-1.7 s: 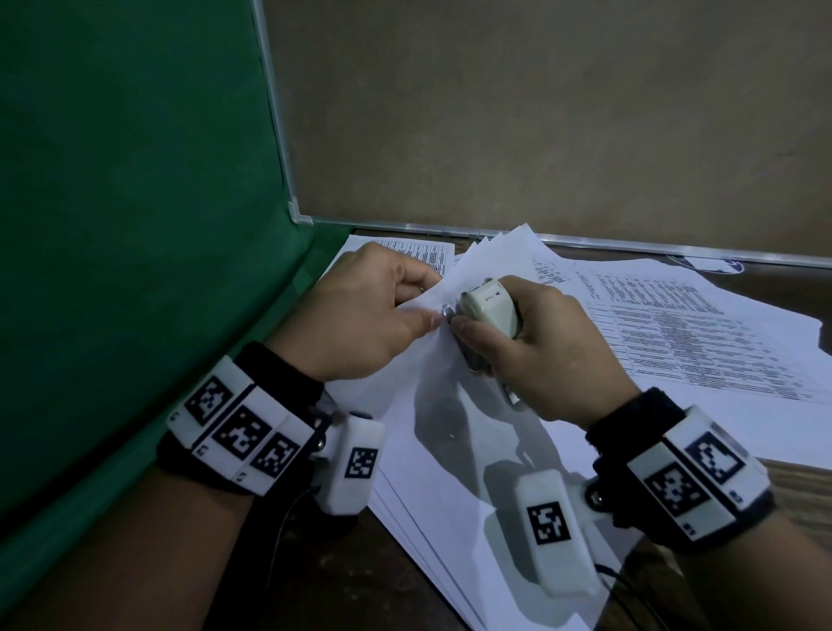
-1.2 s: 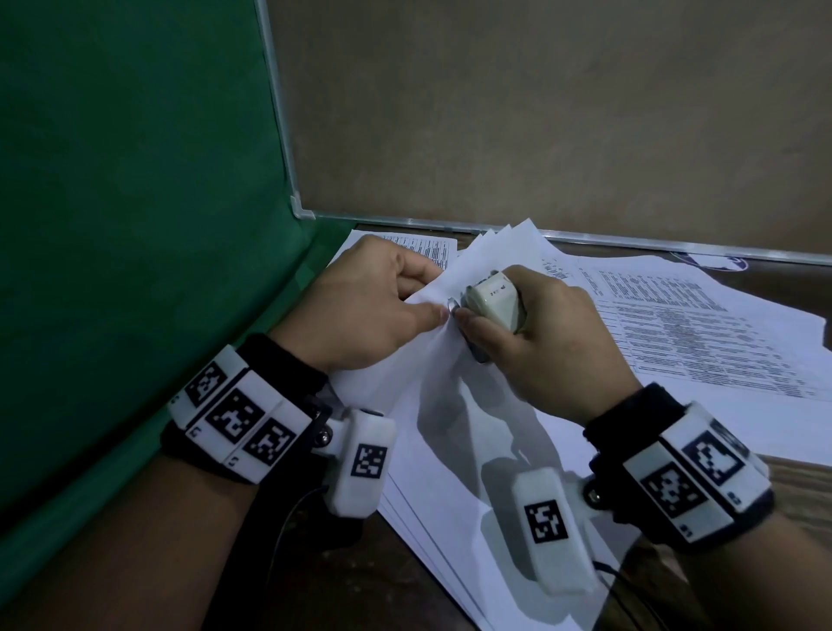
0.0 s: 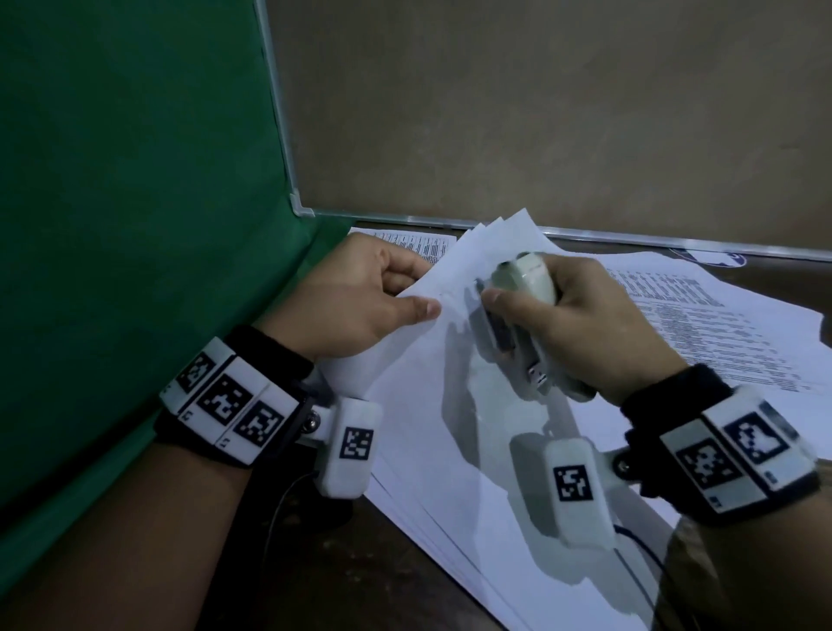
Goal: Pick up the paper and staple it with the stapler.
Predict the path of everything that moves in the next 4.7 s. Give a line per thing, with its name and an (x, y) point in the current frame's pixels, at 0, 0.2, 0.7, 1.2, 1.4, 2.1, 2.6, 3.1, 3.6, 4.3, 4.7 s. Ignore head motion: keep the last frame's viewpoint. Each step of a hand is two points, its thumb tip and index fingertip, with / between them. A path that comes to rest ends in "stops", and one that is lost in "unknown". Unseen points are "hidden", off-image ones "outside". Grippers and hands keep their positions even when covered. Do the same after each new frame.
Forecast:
pale green stapler: (528, 319) (497, 308) (501, 305) (512, 332) (507, 302) (504, 301) (500, 302) (499, 304) (494, 305) (491, 300) (469, 312)
set of printed sheets: (462, 416) (468, 421) (470, 424) (466, 418) (473, 414) (477, 418) (480, 419) (479, 422) (477, 424) (478, 417) (474, 417)
left hand: (433, 311)/(443, 299) (442, 312)/(455, 300) (448, 313)/(459, 296) (437, 314)/(448, 297) (438, 316)/(454, 295) (438, 307)/(457, 282) (446, 322)/(467, 298) (454, 315)/(467, 298) (451, 322)/(466, 307) (441, 307)/(456, 299) (424, 281)/(427, 294)
right hand: (492, 286)/(508, 315) (458, 310)/(489, 327) (461, 297)/(490, 323) (476, 294)/(485, 319) (470, 306)/(491, 324) (470, 307)/(499, 324) (467, 310)/(497, 326) (470, 308)/(501, 335) (466, 317)/(499, 329) (466, 314)/(497, 312) (458, 340)/(466, 311)

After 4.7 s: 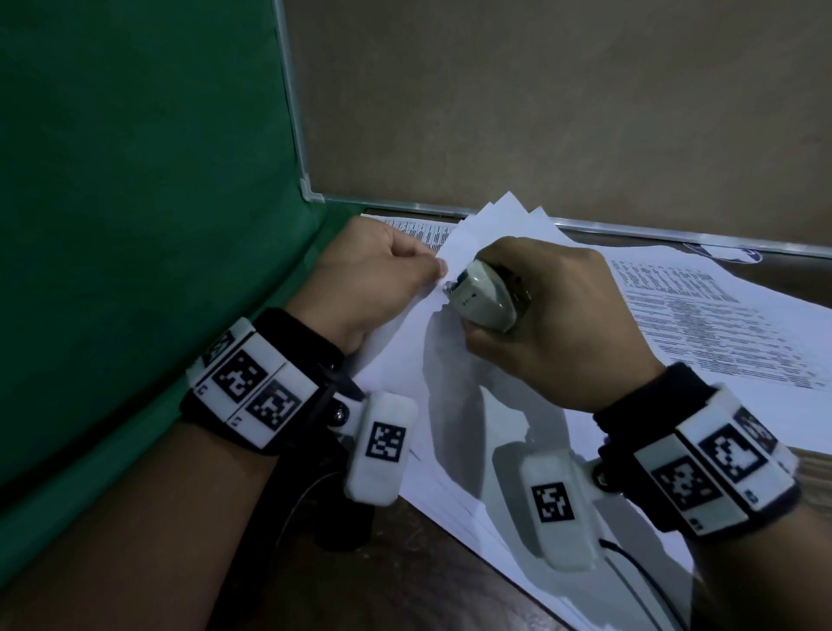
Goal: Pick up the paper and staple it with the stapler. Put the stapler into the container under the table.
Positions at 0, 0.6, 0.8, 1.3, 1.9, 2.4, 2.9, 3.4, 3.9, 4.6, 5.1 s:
pale green stapler: (484, 297) (606, 219) (603, 221) (514, 272) (531, 262) (532, 268) (534, 274) (558, 251) hidden hidden hidden
set of printed sheets: (484, 403) (459, 357) (408, 317) (455, 326) (482, 335) (496, 352) (499, 358) (478, 346) hidden hidden hidden
left hand: (437, 265)/(440, 278) (382, 236)/(387, 242) (321, 194)/(337, 181) (433, 261)/(428, 235) (456, 283)/(457, 187) (483, 295)/(496, 255) (495, 307)/(508, 260) (450, 303)/(472, 257) unknown
right hand: (472, 324)/(479, 295) (576, 197)/(588, 212) (595, 150)/(595, 169) (478, 278)/(496, 273) (500, 269)/(511, 256) (495, 280)/(519, 278) (489, 285)/(524, 285) (505, 249)/(539, 269) unknown

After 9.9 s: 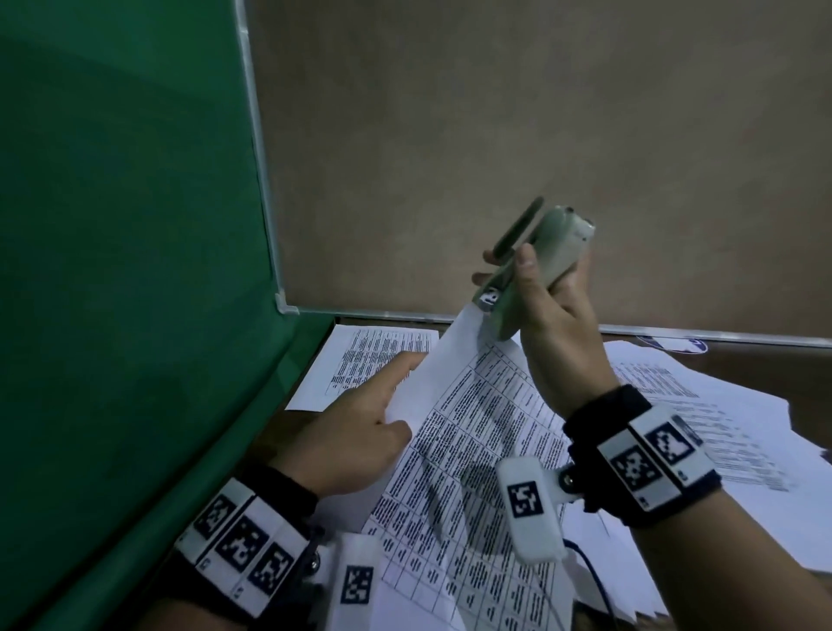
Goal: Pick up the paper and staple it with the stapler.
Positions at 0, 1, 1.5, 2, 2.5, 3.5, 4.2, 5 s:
pale green stapler: (536, 267) (555, 268) (678, 247) (617, 423) (615, 426) (621, 447) (620, 442) (622, 449)
set of printed sheets: (455, 475) (471, 511) (449, 445) (370, 375) (383, 369) (394, 376) stops
set of printed sheets: (406, 600) (406, 600) (406, 600) (406, 600) (406, 600) outside outside outside
left hand: (406, 414)/(446, 354) (431, 428)/(480, 373) (370, 431)/(384, 384) (320, 382)/(301, 363) (347, 386)/(326, 382) (367, 571)/(375, 456) outside/(408, 575) outside
right hand: (523, 251)/(526, 236) (531, 239)/(535, 243) (690, 197)/(679, 204) (612, 373)/(599, 401) (607, 382)/(599, 410) (606, 382)/(592, 428) (604, 384)/(592, 423) (605, 386)/(598, 429)

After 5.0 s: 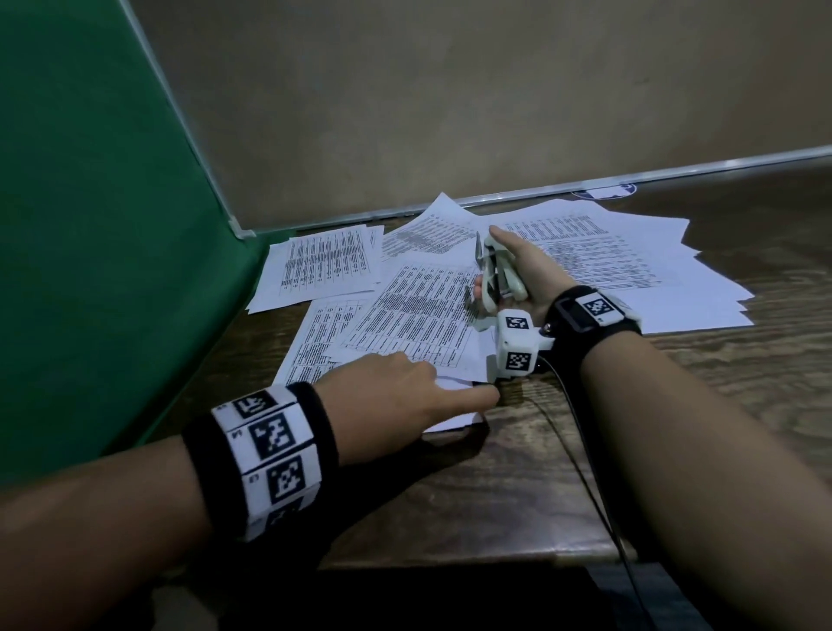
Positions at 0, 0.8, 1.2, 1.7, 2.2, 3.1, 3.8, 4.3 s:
pale green stapler: (497, 275) (489, 255) (489, 219) (403, 311) (389, 324) (397, 320) (382, 311) (386, 311)
set of printed sheets: (341, 345) (360, 439) (332, 313) (312, 312) (306, 324) (305, 326) (300, 323) (299, 318)
left hand: (449, 394)/(499, 377) (367, 449)/(324, 462) (320, 292)/(316, 283) (335, 310)/(346, 282) (327, 316)/(343, 281) (332, 313)/(349, 278) (335, 315)/(345, 274) (325, 302)/(337, 272)
right hand: (489, 229)/(483, 265) (491, 203)/(467, 250) (490, 161)/(468, 181) (359, 277)/(369, 297) (342, 284)/(363, 289) (350, 276)/(371, 285) (346, 266)/(363, 275) (343, 276)/(364, 278)

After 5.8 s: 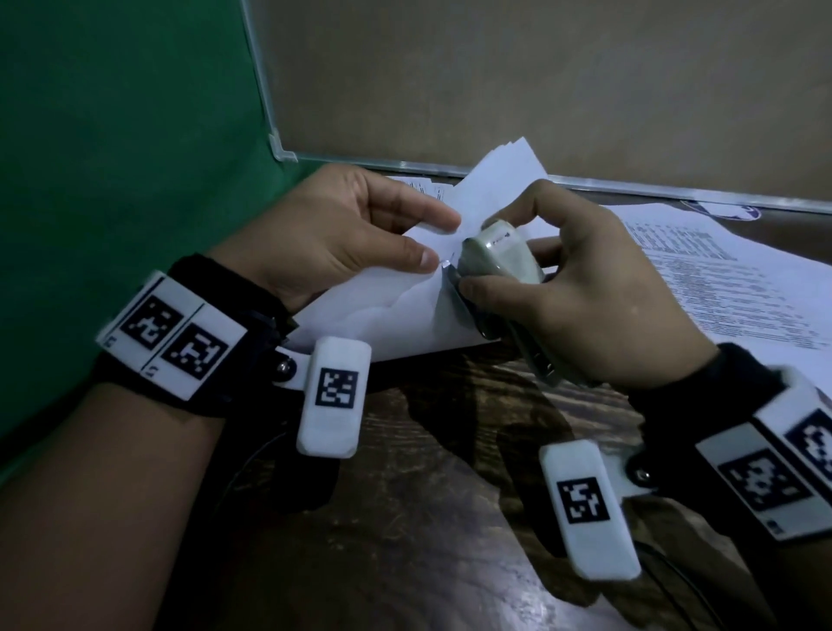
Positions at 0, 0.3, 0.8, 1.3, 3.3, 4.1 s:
pale green stapler: (507, 273) (507, 272) (510, 286) (522, 266) hidden (521, 263)
set of printed sheets: (410, 297) (407, 298) (412, 294) (421, 291) hidden (442, 408)
right hand: (454, 282)/(500, 247) (457, 281)/(501, 250) (462, 271)/(501, 253) (474, 273)/(519, 239) unknown

